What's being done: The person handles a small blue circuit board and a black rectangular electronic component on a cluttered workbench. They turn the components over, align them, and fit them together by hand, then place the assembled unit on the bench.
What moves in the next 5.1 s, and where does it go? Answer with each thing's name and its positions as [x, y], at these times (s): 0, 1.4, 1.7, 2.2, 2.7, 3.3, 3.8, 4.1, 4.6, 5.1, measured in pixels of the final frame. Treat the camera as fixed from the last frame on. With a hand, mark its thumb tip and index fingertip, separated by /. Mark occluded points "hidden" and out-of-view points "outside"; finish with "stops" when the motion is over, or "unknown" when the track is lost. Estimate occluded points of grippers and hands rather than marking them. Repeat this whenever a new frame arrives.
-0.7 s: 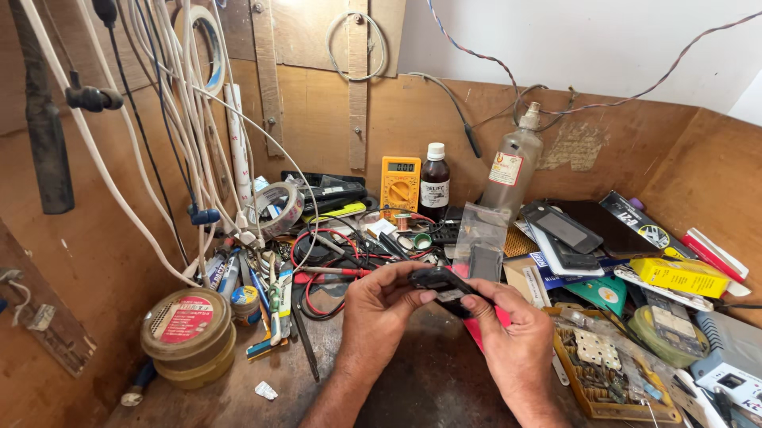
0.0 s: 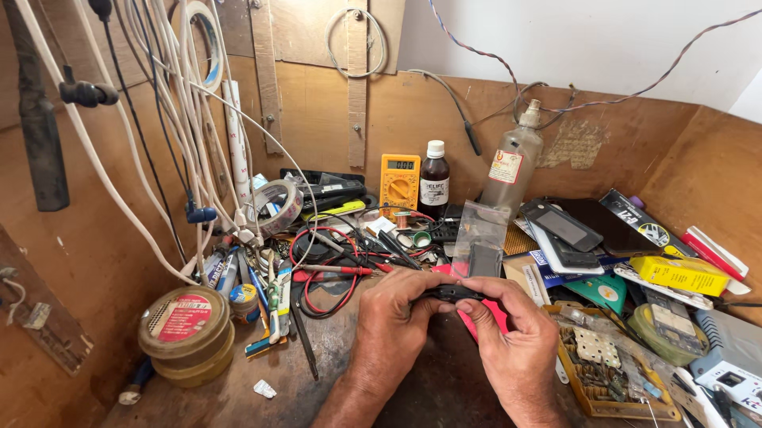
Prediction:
black phone body with white labels: [450, 294] [432, 300] [433, 303] [450, 287] [440, 273] [426, 272] [428, 275] [431, 277] [423, 275] [422, 288]
left hand: [443, 302]/[447, 275] [404, 294]/[421, 280] [410, 303]/[422, 286] [420, 294]/[422, 278] [423, 300]/[423, 282] [432, 303]/[415, 279] [429, 301]/[415, 270] [424, 297]/[416, 268] [418, 287]/[415, 270] [425, 293]/[415, 262]
right hand: [465, 301]/[471, 282] [438, 300]/[443, 288] [437, 306]/[443, 289] [469, 281]/[474, 267] [454, 288]/[456, 279] [445, 302]/[447, 284] [435, 317]/[440, 291] [437, 319]/[445, 279] [441, 307]/[441, 279] [550, 240]/[557, 230]

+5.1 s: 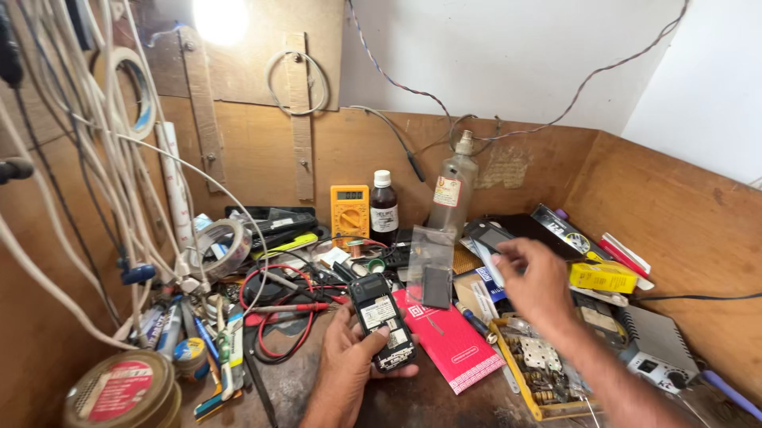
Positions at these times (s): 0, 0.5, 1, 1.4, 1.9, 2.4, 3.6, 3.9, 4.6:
black phone body with white labels: [381, 320] [390, 322] [394, 320] [372, 310] [376, 312] [364, 303] [391, 322] [392, 322] [380, 305]
black phone back cover: [493, 238] [498, 240] [420, 273] [384, 304] [382, 313] [377, 312] [398, 329] [398, 330] [379, 304]
left hand: [384, 326]/[372, 294] [378, 304]/[386, 300] [368, 302]/[387, 297] [360, 304]/[372, 289] [362, 303]/[376, 284] [362, 308]/[371, 286] [400, 321]/[398, 300] [399, 323]/[400, 305] [375, 304]/[373, 299]
right hand: [495, 259]/[501, 248] [503, 246]/[514, 244] [423, 291]/[431, 261] [378, 334]/[407, 294] [386, 329]/[395, 296] [379, 344]/[391, 303] [401, 282]/[402, 276] [388, 280]/[391, 284] [390, 303]/[391, 298]

